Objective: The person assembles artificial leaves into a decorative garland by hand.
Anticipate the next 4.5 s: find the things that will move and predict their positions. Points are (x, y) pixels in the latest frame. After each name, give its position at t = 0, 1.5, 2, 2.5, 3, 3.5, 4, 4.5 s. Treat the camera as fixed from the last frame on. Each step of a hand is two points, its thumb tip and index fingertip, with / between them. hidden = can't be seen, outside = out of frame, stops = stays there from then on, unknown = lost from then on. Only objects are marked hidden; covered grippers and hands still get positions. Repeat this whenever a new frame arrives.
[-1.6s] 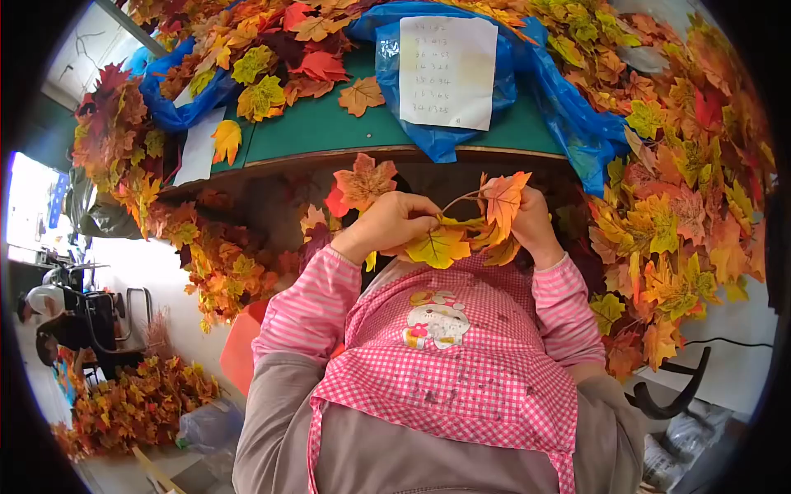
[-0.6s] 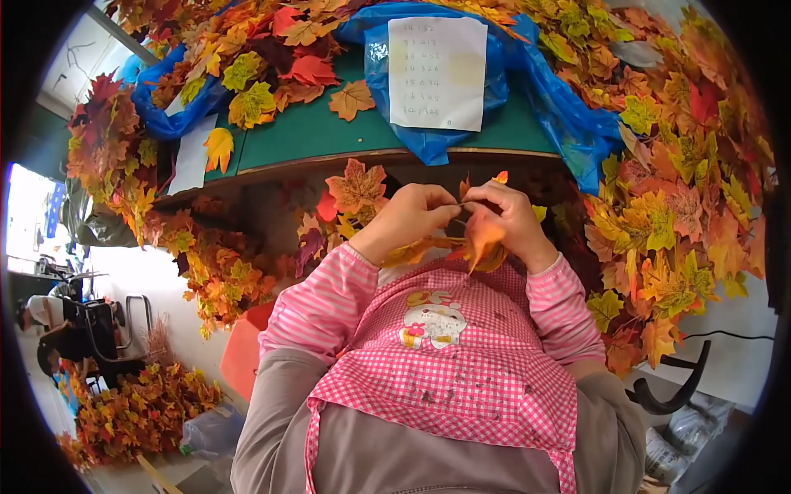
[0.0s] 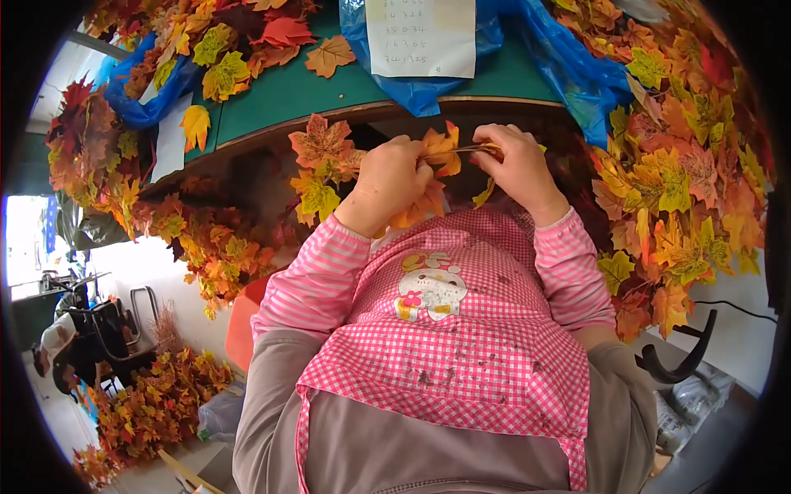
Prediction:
left hand: (422, 165)/(422, 154) (425, 157)/(424, 151) (426, 160)/(423, 151) (430, 165)/(426, 156) (433, 164)/(434, 151) (440, 158)/(442, 148) (441, 164)/(445, 149) (472, 176)/(467, 164)
right hand: (481, 154)/(481, 138) (480, 152)/(484, 140) (479, 153)/(479, 142) (480, 164)/(471, 158) (472, 155)/(464, 148) (486, 171)/(482, 162) (487, 154)/(482, 147) (483, 163)/(479, 160)

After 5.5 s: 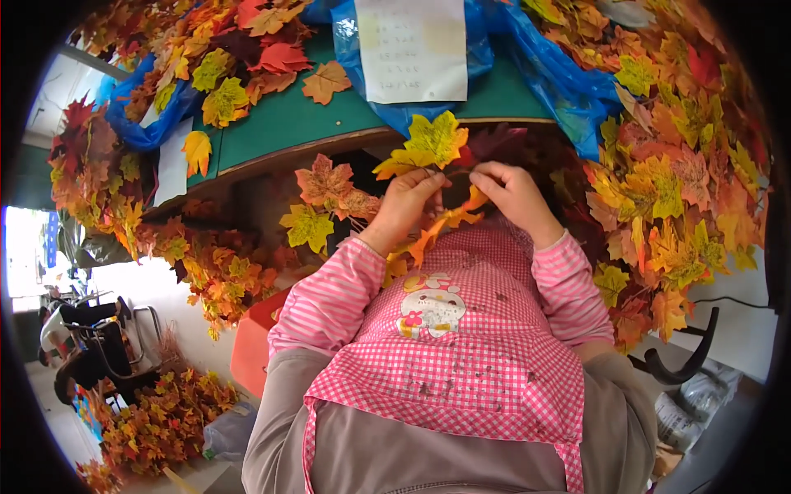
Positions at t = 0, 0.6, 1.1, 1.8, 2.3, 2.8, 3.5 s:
artificial maple leaf branch: (389, 198) (391, 204) (364, 217) (373, 224) (385, 218) (376, 212) (368, 216)
left hand: (439, 175)/(447, 185) (436, 212)/(443, 206) (479, 212)/(487, 181) (441, 174)/(445, 169) (461, 190)/(460, 185) (454, 194)/(461, 202) (442, 185)/(447, 194)
right hand: (474, 177)/(474, 177) (471, 181)/(472, 176) (452, 204)/(444, 192) (470, 168)/(462, 166) (475, 183)/(471, 179) (471, 190)/(470, 184) outside

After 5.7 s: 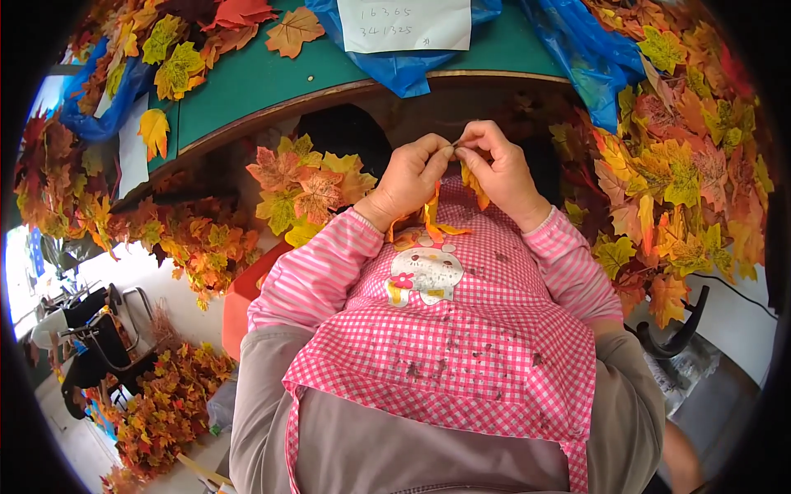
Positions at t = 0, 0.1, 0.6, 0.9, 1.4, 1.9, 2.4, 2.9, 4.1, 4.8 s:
artificial maple leaf branch: (352, 198) (351, 190) (346, 184) (341, 186) (344, 192) (342, 189) (343, 182) (353, 176) (344, 177) (347, 175)
yellow-orange maple leaf: (473, 184) (478, 183) (474, 184) (466, 197) (465, 199) (466, 201) (461, 191) (460, 190) (456, 179) (453, 179)
left hand: (449, 154)/(449, 155) (446, 150)/(447, 151) (449, 149)/(450, 132) (463, 153)/(460, 148) (464, 156)/(460, 151) (462, 161)/(459, 154) (456, 151)/(453, 147) (458, 151)/(455, 147) (449, 152)/(448, 149) (447, 153)/(445, 147)
right hand: (462, 149)/(462, 144) (472, 142)/(474, 135) (477, 144)/(479, 136) (477, 145)/(477, 138) (476, 141)/(478, 140) (484, 131)/(483, 132) (488, 106)/(486, 103) (490, 94)/(486, 93) outside outside

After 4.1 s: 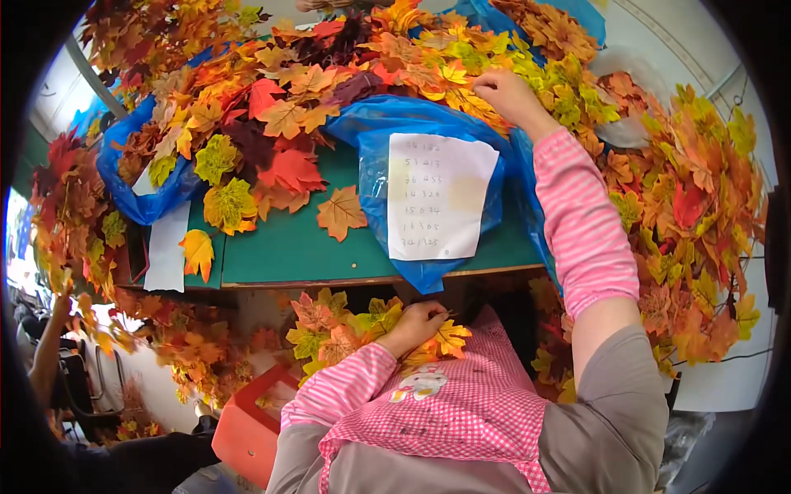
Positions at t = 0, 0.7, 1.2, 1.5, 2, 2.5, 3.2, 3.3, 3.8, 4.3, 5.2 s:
artificial maple leaf branch: (358, 331) (359, 328) (359, 327) (359, 327) (358, 328) (360, 323) (370, 341) stops
yellow-orange maple leaf: (450, 338) (447, 337) (446, 336) (446, 335) (444, 337) (447, 331) (454, 357) (454, 353) (461, 340) (461, 343) (457, 357)
tan maple leaf: hidden (498, 82) (501, 73) (500, 70) (526, 101) (545, 78) (469, 345) (473, 341) (478, 322) (476, 327) (467, 338)
right hand: (473, 87)/(472, 85) (508, 74)/(497, 71) (519, 56)/(518, 52) (529, 90)/(528, 77) (522, 90)/(520, 93) (556, 51)/(552, 49) (470, 321)/(469, 316) (479, 317)/(476, 313) (483, 301)/(482, 296) (478, 304)/(476, 300) (468, 316)/(465, 313)

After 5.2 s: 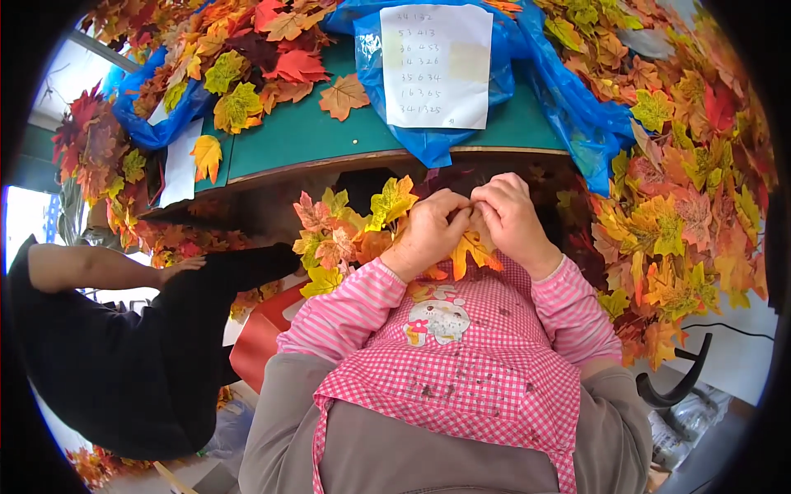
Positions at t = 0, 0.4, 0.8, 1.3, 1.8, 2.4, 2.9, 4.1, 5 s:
artificial maple leaf branch: (374, 235) (375, 233) (375, 232) (383, 241) (385, 238) (383, 233) (383, 232) (389, 231) (406, 232)
yellow-orange maple leaf: (471, 252) (471, 249) (469, 242) (470, 225) (474, 227) (475, 229) (476, 228) (484, 222) (497, 221)
tan maple leaf: (482, 228) (483, 226) (487, 220) (490, 212) (490, 216) (491, 216) (492, 217) (499, 212) (510, 212)
left hand: (467, 212)/(468, 205) (466, 209)/(466, 203) (466, 204)/(466, 198) (434, 174)/(443, 159) (438, 187)/(445, 174) (440, 189)/(447, 178) (439, 189)/(447, 179) (431, 188)/(440, 177) (350, 204)/(358, 197)
right hand: (483, 202)/(479, 198) (485, 201)/(482, 195) (487, 206)/(484, 192) (491, 203)/(486, 196) (493, 207)/(488, 202) (493, 207)/(489, 202) (494, 207)/(489, 201) (501, 202)/(499, 196) (510, 198)/(510, 194)

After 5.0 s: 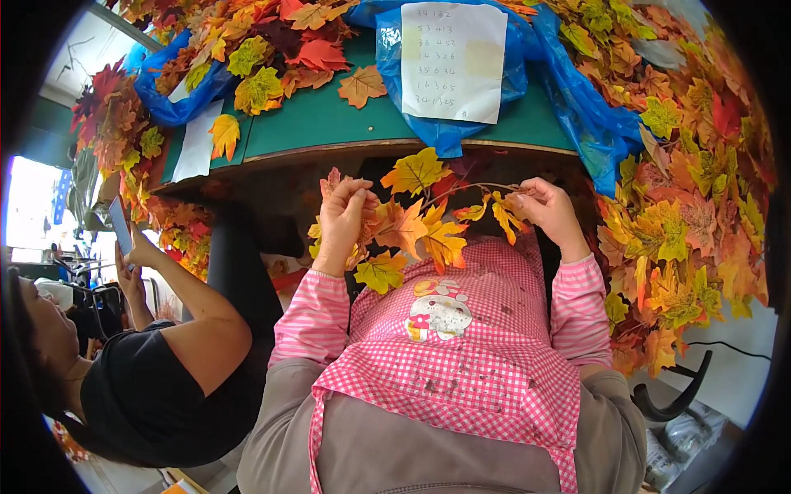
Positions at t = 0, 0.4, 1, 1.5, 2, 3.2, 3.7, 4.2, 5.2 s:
artificial maple leaf branch: (414, 220) (409, 220) (409, 218) (408, 204) (406, 205) (414, 205) (399, 200) (396, 197) (412, 200)
left hand: (361, 189)/(370, 183) (361, 205)/(368, 198) (394, 239)/(393, 216) (371, 213)/(371, 207) (337, 212)/(339, 205) (360, 237)/(362, 226) (332, 213)/(332, 203) (308, 219)/(306, 206) (428, 200)/(423, 199)

